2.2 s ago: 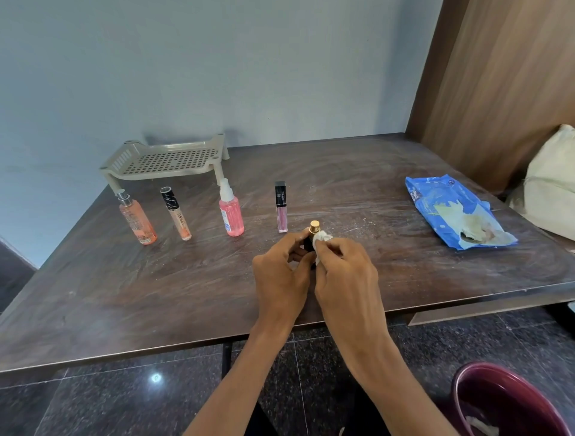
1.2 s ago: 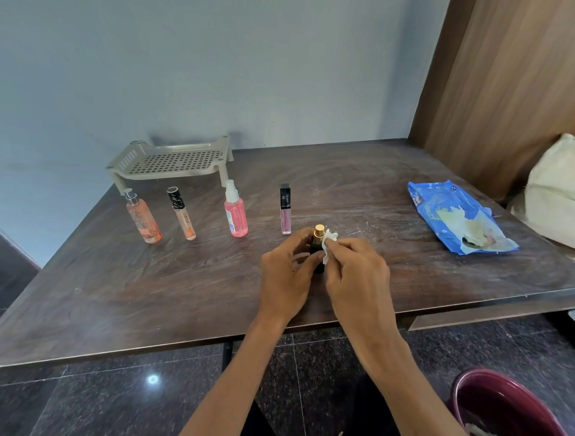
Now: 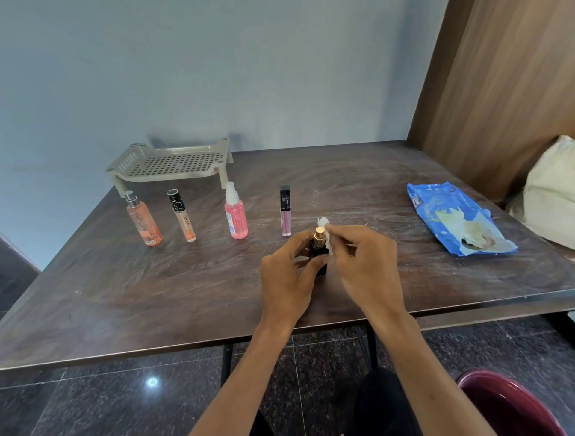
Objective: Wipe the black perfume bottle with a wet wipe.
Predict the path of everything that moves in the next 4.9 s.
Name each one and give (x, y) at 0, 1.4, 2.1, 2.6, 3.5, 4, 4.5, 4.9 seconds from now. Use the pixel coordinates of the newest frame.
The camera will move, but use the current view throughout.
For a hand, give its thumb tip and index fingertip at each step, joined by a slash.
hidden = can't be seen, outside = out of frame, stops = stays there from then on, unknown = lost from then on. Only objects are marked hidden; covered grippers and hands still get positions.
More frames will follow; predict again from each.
white wet wipe: (325, 230) (327, 242) (326, 231) (327, 230) (328, 241) (332, 237) (325, 240) (325, 237)
left hand: (328, 253)/(322, 227) (323, 251)/(318, 225) (323, 253)/(321, 236) (325, 253)/(315, 247) (329, 249)/(313, 247) (329, 256)/(331, 222) (323, 249)/(321, 245) (324, 250)/(322, 240)
right hand: (334, 233)/(325, 224) (329, 242)/(324, 229) (330, 234)/(327, 221) (331, 235)/(325, 224) (329, 245)/(325, 233) (335, 236)/(333, 223) (323, 247)/(322, 232) (325, 242)/(318, 237)

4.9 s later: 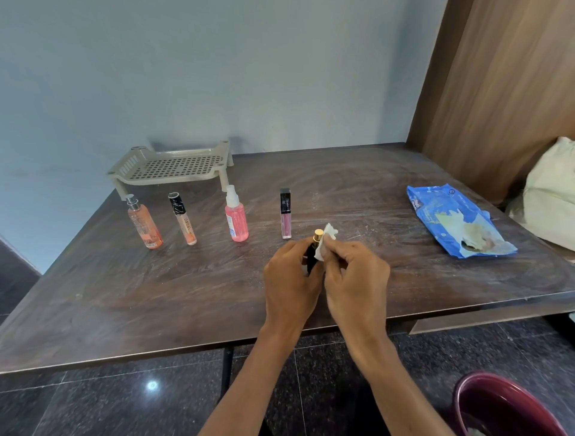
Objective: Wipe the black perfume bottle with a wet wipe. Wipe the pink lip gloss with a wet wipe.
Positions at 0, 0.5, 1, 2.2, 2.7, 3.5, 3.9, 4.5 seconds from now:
black perfume bottle with gold top: (313, 251) (313, 259) (321, 250) (333, 216) stops
white wet wipe: (325, 240) (316, 246) (371, 254) (386, 262) (380, 262) (370, 265) (366, 268) (349, 263)
pink lip gloss with black cap: (286, 214) (286, 214) (286, 214) (286, 214) (286, 214) (286, 214) (286, 216) (315, 274)
left hand: (325, 253)/(322, 242) (323, 251)/(321, 257) (328, 252)/(317, 234) (334, 220)/(328, 205) (336, 226)/(313, 204) (286, 186)/(289, 175) (289, 191)/(284, 193) (297, 277)/(296, 261)
right hand: (325, 245)/(318, 240) (318, 247)/(315, 236) (374, 249)/(375, 238) (390, 259)/(390, 247) (384, 259)/(383, 248) (373, 262)/(373, 250) (371, 265)/(371, 253) (353, 262)/(350, 251)

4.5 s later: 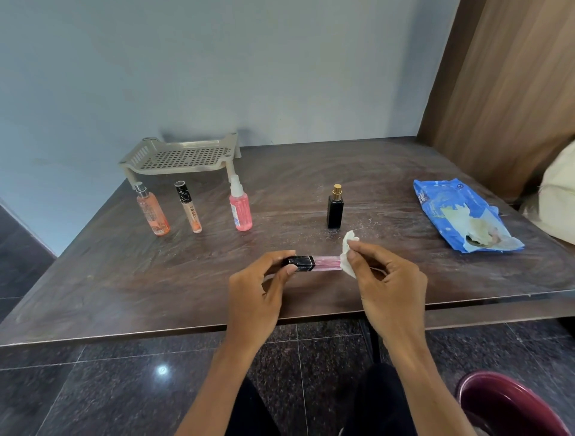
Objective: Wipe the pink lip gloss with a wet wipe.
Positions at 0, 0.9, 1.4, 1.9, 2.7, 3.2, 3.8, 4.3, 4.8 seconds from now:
white wet wipe: (348, 253) (326, 253) (325, 254) (302, 261) (312, 254) (310, 256) (316, 266) (344, 219) (302, 253)
pink lip gloss with black cap: (314, 263) (315, 264) (315, 264) (322, 257) (311, 266) (307, 266) (311, 263) (317, 262) (301, 267)
right hand: (352, 252)/(349, 241) (339, 279)/(325, 253) (337, 279)/(323, 255) (310, 291)/(299, 265) (327, 272)/(312, 253) (332, 278)/(315, 263) (332, 267)/(322, 253) (360, 219)/(355, 210) (314, 279)/(305, 261)

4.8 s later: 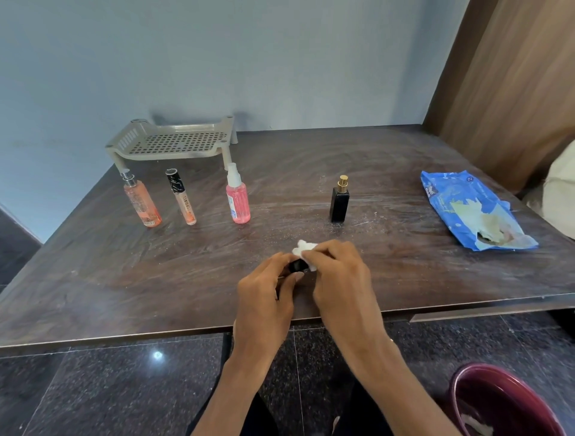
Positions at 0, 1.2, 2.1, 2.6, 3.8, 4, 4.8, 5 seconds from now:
white wet wipe: (305, 250) (336, 246) (299, 256) (312, 251) (310, 258) (314, 260) (335, 240) (308, 250)
pink lip gloss with black cap: (303, 264) (313, 264) (330, 256) (306, 266) (301, 267) (302, 265) (314, 262) (306, 266)
left hand: (294, 273)/(297, 255) (293, 273)/(271, 261) (290, 273)/(278, 275) (300, 272)/(281, 275) (297, 274)/(280, 280) (295, 274)/(279, 278) stops
right hand: (317, 277)/(307, 258) (350, 263)/(341, 250) (302, 291)/(292, 268) (324, 272)/(313, 259) (320, 263)/(311, 256) (325, 264)/(312, 255) (345, 243)/(336, 236) (315, 265)/(308, 256)

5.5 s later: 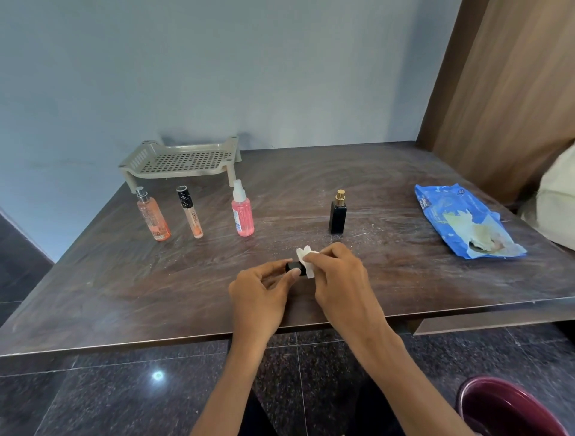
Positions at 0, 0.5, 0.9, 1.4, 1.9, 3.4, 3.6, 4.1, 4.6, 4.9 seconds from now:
white wet wipe: (306, 259) (328, 257) (302, 260) (316, 259) (340, 254) (339, 253) (305, 259) (326, 255) (337, 260) (321, 264)
pink lip gloss with black cap: (299, 268) (318, 267) (296, 272) (311, 270) (319, 268) (318, 269) (302, 273) (315, 268) (319, 273) (314, 275)
left hand: (300, 271)/(292, 259) (305, 270)/(296, 255) (300, 279)/(289, 264) (302, 278)/(287, 270) (306, 279)/(289, 271) (304, 279)/(289, 271) (300, 280)/(286, 270) (305, 270)/(296, 263) (310, 279)/(286, 266) (308, 282)/(286, 274)
right hand: (319, 268)/(308, 261) (338, 264)/(328, 256) (308, 288)/(300, 276) (329, 277)/(316, 266) (349, 260)/(340, 256) (350, 259)/(339, 256) (313, 273)/(302, 268) (334, 263)/(324, 254) (343, 258)/(334, 255) (331, 273)/(320, 272)

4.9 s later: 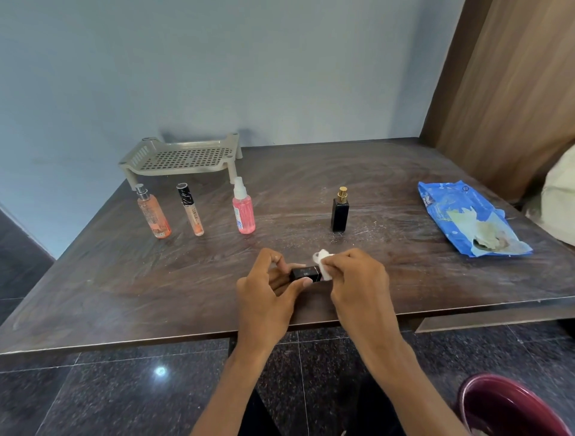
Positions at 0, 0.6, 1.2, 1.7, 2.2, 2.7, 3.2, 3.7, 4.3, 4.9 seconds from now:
white wet wipe: (323, 262) (331, 258) (343, 253) (314, 259) (298, 261) (337, 254) (334, 258) (325, 242) (351, 244) (351, 232)
pink lip gloss with black cap: (316, 273) (320, 273) (321, 273) (313, 275) (341, 266) (316, 271) (318, 266) (316, 242) (341, 248) (340, 249)
left hand: (309, 280)/(287, 272) (309, 279)/(282, 276) (308, 281)/(281, 277) (305, 281)/(280, 279) (297, 280)/(278, 283) (303, 277)/(281, 279) (307, 261)/(274, 244) (327, 251)/(313, 206) (343, 234)/(347, 221) (341, 234)/(348, 223)
right hand: (333, 271)/(322, 270) (337, 264)/(330, 264) (364, 276)/(343, 257) (333, 284)/(314, 270) (304, 294)/(291, 279) (352, 269)/(337, 254) (341, 268)/(331, 255) (331, 250)/(325, 239) (354, 248)/(351, 239) (354, 244)/(348, 235)

